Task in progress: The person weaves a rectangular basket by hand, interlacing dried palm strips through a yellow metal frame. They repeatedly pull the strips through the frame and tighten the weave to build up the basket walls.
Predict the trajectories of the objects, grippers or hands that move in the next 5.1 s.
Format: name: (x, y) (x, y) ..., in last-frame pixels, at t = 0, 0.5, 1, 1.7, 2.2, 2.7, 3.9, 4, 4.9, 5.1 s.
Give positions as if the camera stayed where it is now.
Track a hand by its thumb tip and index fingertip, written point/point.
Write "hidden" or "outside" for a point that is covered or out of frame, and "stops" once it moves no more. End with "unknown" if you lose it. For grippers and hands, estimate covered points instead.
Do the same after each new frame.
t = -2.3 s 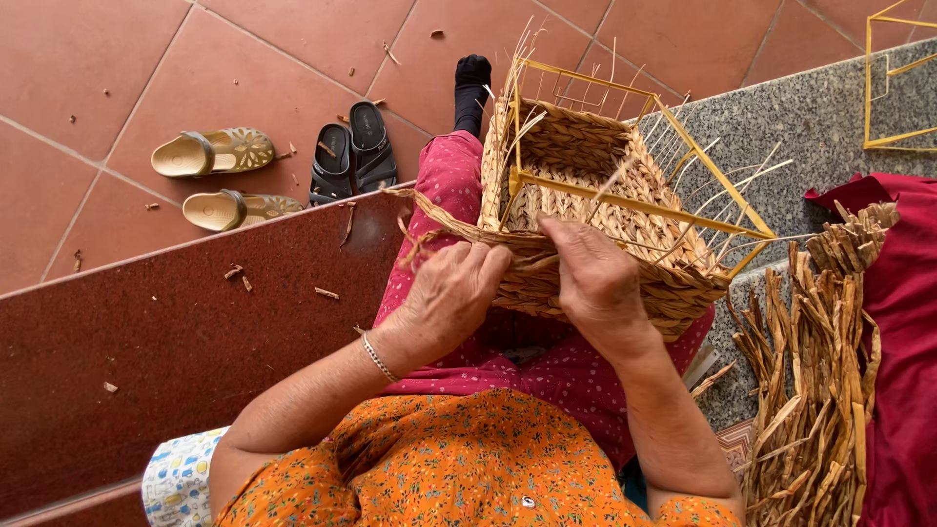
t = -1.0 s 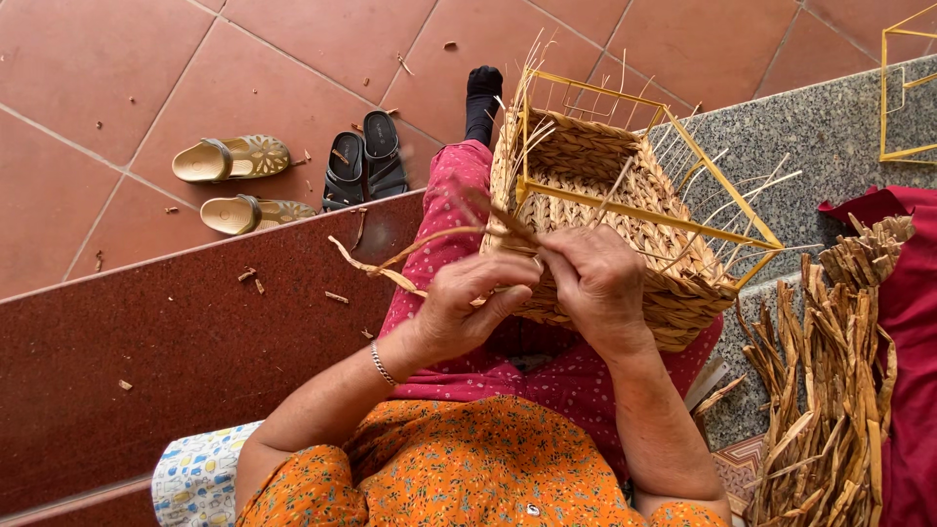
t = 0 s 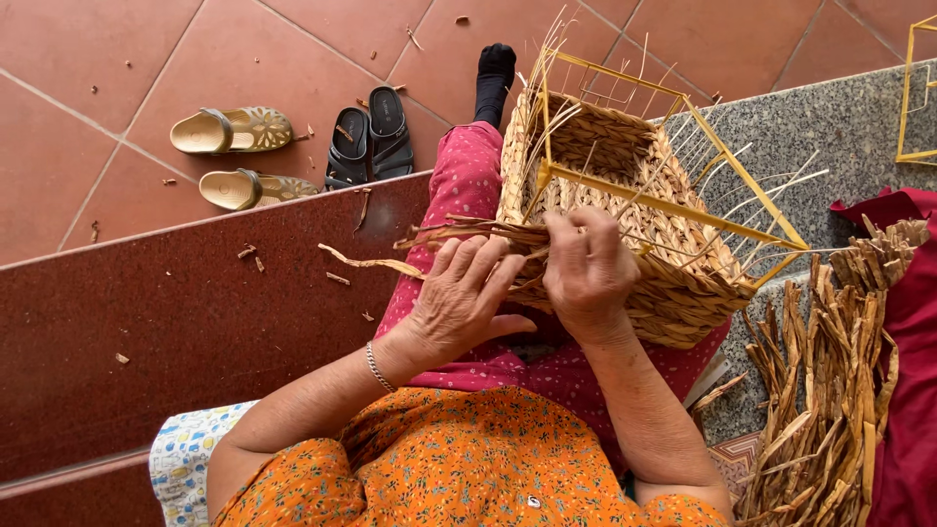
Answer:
woven basket with yellow metal frame: (627, 208) (612, 211) (610, 218) (610, 204) (606, 210) (605, 207) (594, 199) (592, 204) (604, 204) (585, 195)
dried palm weaving strand: (476, 230) (336, 206) (498, 133) (641, 299) (559, 185) (405, 190) (418, 196) (409, 206) (615, 240) (613, 277)
left hand: (518, 316)/(505, 264) (488, 239)/(491, 215) (517, 218)/(532, 195) (485, 203)/(496, 180) (427, 206)/(417, 170) (259, 150)/(322, 150) (475, 237)/(488, 215) (474, 216)/(479, 201) (414, 126)/(380, 101) (452, 161)/(424, 123)
right hand: (549, 215)/(556, 211) (529, 244)/(530, 226) (534, 224)/(537, 212) (522, 221)/(534, 213) (506, 227)/(523, 223) (521, 213)/(544, 191) (518, 210)/(525, 196) (518, 207)/(523, 198) (764, 209)/(774, 194) (760, 224)/(767, 206)

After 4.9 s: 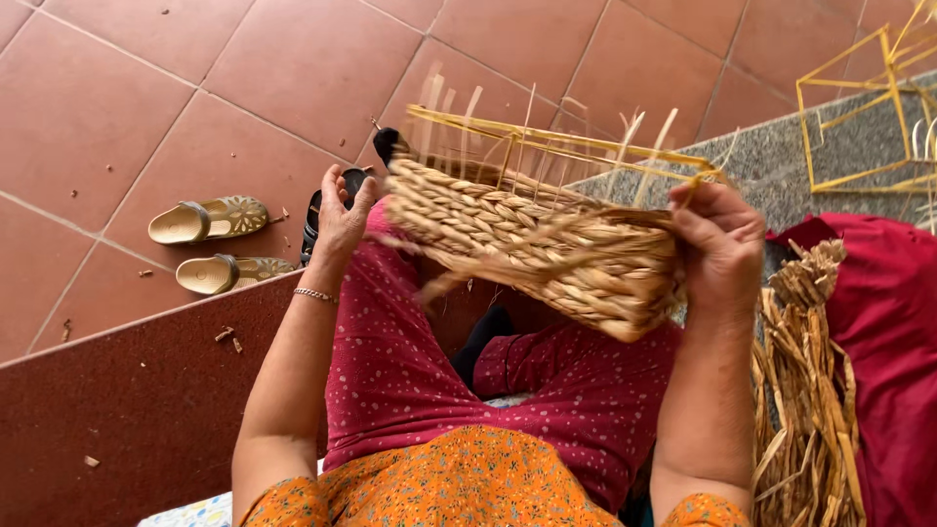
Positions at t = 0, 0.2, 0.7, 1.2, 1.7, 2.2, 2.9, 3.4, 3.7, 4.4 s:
woven basket with yellow metal frame: (542, 227) (537, 223) (546, 215) (562, 229) (556, 225) (537, 223) (549, 222) (562, 219) (561, 213) (582, 223)
dried palm weaving strand: (542, 256) (564, 293) (599, 316) (620, 308) (628, 319) (613, 313) (629, 321) (615, 326) (615, 326) hidden
left hand: (372, 181)/(341, 164) (408, 208)/(381, 178) (417, 209)/(380, 160) (548, 272)/(556, 241) (541, 266)/(552, 235) (619, 262)/(626, 238) (602, 274)/(613, 254) (599, 257)/(602, 252) (598, 254)/(603, 248) (671, 340)/(677, 322)
right hand: (678, 213)/(683, 199) (695, 229)/(698, 212) (672, 257)/(703, 239) (657, 267)/(664, 248) (647, 271)/(652, 265) (646, 269)/(644, 258) (630, 276)/(631, 269) (672, 280)/(672, 272) (705, 359)/(723, 354) (710, 353)/(711, 345)

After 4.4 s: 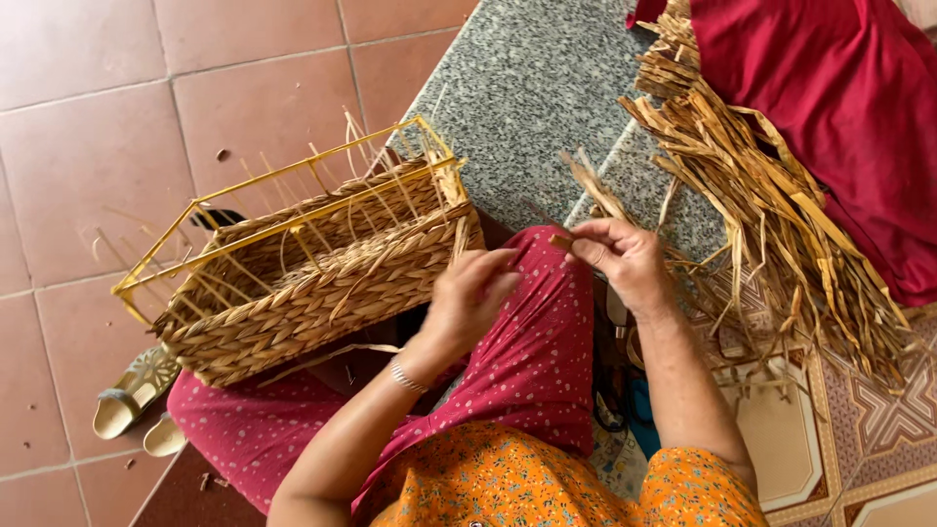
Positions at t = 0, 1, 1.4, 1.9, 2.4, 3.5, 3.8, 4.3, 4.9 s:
woven basket with yellow metal frame: (307, 263) (307, 263) (307, 263) (307, 263) (285, 274) (292, 271) (278, 279) (288, 278) (272, 283)
pair of dried palm strips: (622, 249) (581, 276) (450, 266) (142, 452) (296, 313) (317, 308) (292, 326) (343, 291) (402, 278)
left hand: (514, 278)/(510, 255) (515, 248)/(510, 246) (324, 245)/(331, 234) outside (380, 266)/(380, 254) (411, 281)/(418, 273) (365, 232)/(362, 227) (413, 208)/(410, 207) (428, 289)/(400, 254)
right hand: (579, 244)/(576, 234) (635, 278)/(635, 288) (722, 295)/(732, 288) (508, 225)/(505, 217) (448, 218)/(450, 217) (430, 215)/(416, 211) (427, 236)/(418, 225) (439, 228)/(429, 220) (419, 241)/(414, 238)

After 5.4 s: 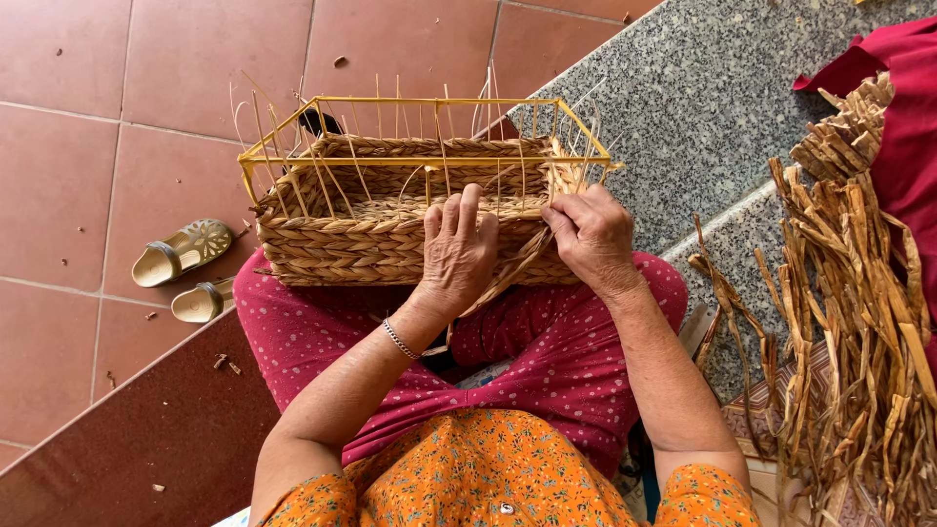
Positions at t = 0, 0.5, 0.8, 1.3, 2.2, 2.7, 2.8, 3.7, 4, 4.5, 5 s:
pair of dried palm strips: (505, 274) (502, 274) (430, 248) (399, 248) (446, 243) (494, 261) (494, 261) (390, 254) (383, 259) (401, 226) (398, 253)
left hand: (485, 233)/(482, 223) (415, 211)/(417, 221) (521, 301)/(510, 244) (465, 223)/(488, 196) (477, 230)/(503, 230) (468, 232)/(479, 211) (473, 236)/(475, 221) (479, 270)/(472, 252) (441, 223)/(450, 217) (490, 214)/(490, 178) (487, 249)/(498, 238)
right hand: (545, 211)/(552, 209) (552, 200)/(560, 204) (548, 194)/(541, 195) (537, 216)/(532, 204) (537, 216)/(530, 200) (523, 225)/(526, 217) (522, 212)/(529, 211) (521, 214)/(507, 204) (518, 228)/(505, 208) (531, 216)/(521, 208) (507, 209)/(507, 201)

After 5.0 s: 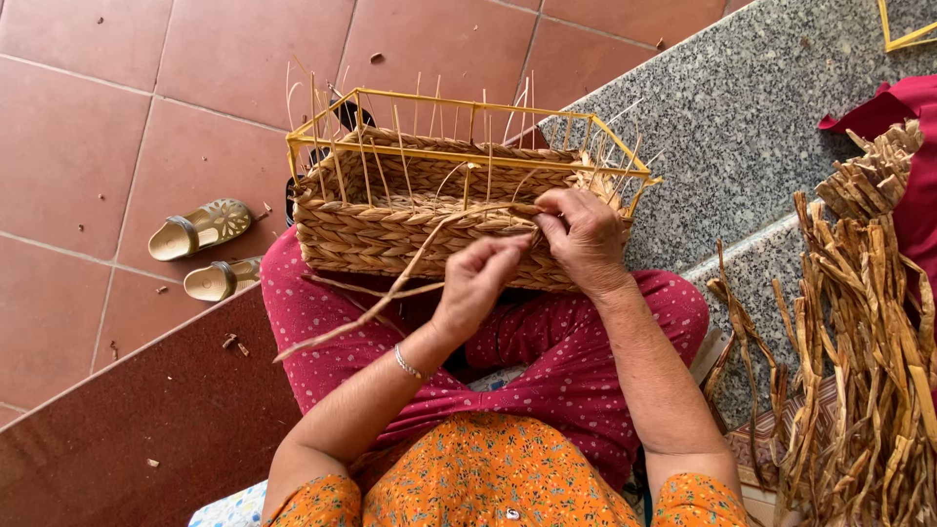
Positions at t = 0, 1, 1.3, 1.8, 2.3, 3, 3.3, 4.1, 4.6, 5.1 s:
woven basket with yellow metal frame: (461, 195) (473, 194) (472, 192) (494, 199) (494, 199) (494, 199) (494, 199) (494, 199) (475, 188) (468, 182)
pair of dried palm strips: hidden hidden hidden (720, 296) (613, 311) (663, 389) (641, 400) (309, 234) (315, 193) (412, 233)
left hand: (515, 251)/(526, 241) (452, 223)/(420, 218) (446, 224)/(419, 220) (600, 292)/(600, 274) (558, 237)/(574, 229) (613, 278)/(623, 250) (595, 269)/(606, 259) (15, 146)/(66, 172) (466, 212)/(460, 205) (542, 230)/(538, 219)
right hand: (536, 213)/(537, 205) (708, 236)/(707, 233) (722, 303)/(734, 296) (714, 306)/(709, 302) (772, 298)/(773, 294) (652, 293)/(656, 286) (620, 287)/(620, 276) (550, 301)/(547, 291) (552, 215)/(558, 203) (552, 235)/(558, 231)

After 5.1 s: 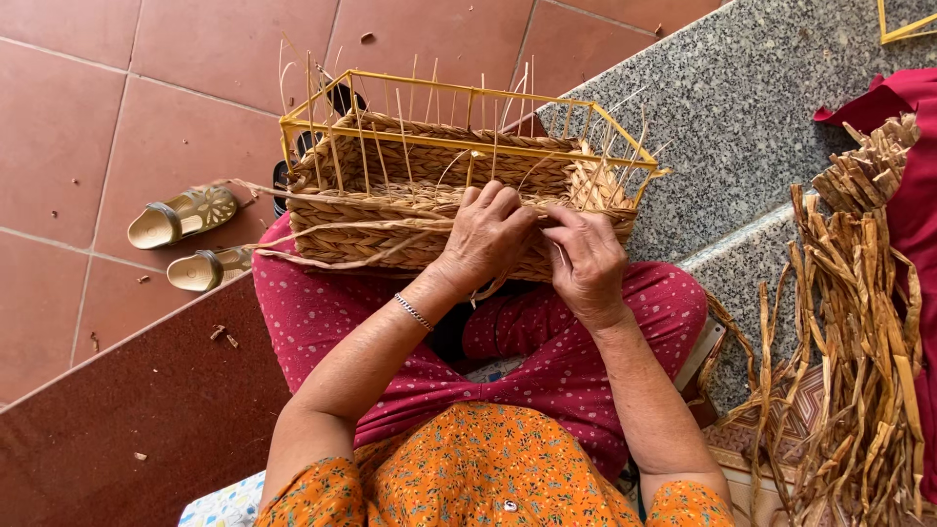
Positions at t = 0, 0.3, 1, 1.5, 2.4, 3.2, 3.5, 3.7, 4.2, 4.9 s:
pair of dried palm strips: (403, 230) (403, 231) (381, 236) (393, 242) (466, 270) (399, 266) (378, 250) (349, 238) (382, 175) (361, 176)
left hand: (535, 227)/(531, 216) (529, 259)/(517, 231) (476, 199)/(495, 184) (529, 196)/(519, 176) (438, 221)/(449, 214) (484, 305)/(471, 242) (446, 238)/(455, 231) (443, 203)/(448, 198) (495, 201)/(498, 172) (442, 214)/(446, 183)
right hand: (545, 233)/(552, 229) (548, 200)/(561, 185) (528, 208)/(529, 200) (541, 215)/(535, 202) (521, 208)/(527, 209) (522, 185)/(508, 182) (521, 236)/(507, 202) (503, 226)/(495, 202) (515, 211)/(511, 196) (489, 216)/(493, 210)

